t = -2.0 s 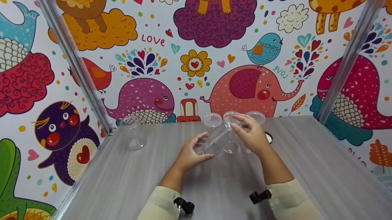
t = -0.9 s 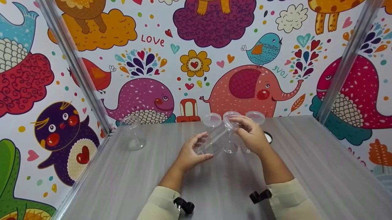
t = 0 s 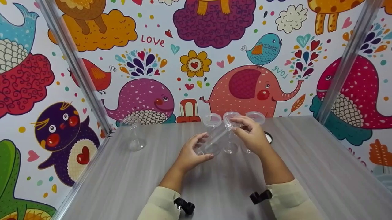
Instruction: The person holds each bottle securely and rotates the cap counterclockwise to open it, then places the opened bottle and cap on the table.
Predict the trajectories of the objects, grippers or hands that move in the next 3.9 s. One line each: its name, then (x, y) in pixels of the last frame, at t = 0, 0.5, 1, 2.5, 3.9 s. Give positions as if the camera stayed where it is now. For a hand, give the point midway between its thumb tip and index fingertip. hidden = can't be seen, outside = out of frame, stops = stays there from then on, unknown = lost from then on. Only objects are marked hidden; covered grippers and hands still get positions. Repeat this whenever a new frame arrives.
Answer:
clear plastic bottle: (215, 136) (215, 136) (215, 136) (214, 136) (182, 132)
clear plastic screw cap: (232, 123) (232, 123) (231, 123) (232, 122) (253, 123)
left hand: (210, 146) (211, 147) (211, 147) (210, 147) (181, 142)
right hand: (232, 127) (232, 125) (230, 126) (230, 126) (254, 122)

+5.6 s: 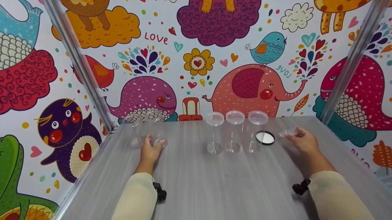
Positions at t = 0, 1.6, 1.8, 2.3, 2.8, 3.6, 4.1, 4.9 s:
left hand: (155, 140) (157, 144) (164, 144) (186, 145) (203, 143) (213, 142) (207, 139) (206, 139)
right hand: (291, 133) (290, 134) (289, 128) (284, 119) (274, 115) (259, 116) (255, 116) (241, 115)

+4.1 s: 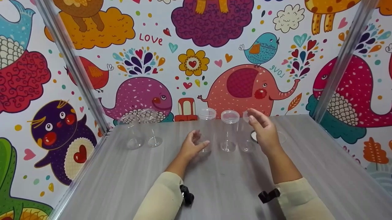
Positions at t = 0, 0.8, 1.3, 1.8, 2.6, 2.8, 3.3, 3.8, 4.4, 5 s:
clear plastic bottle: (205, 130) (206, 129) (208, 128) stops
clear plastic screw cap: (208, 114) (216, 115) (223, 114) (227, 115) stops
right hand: (250, 115) (236, 114) (226, 115) (225, 116) (228, 118) (229, 116) (226, 118) stops

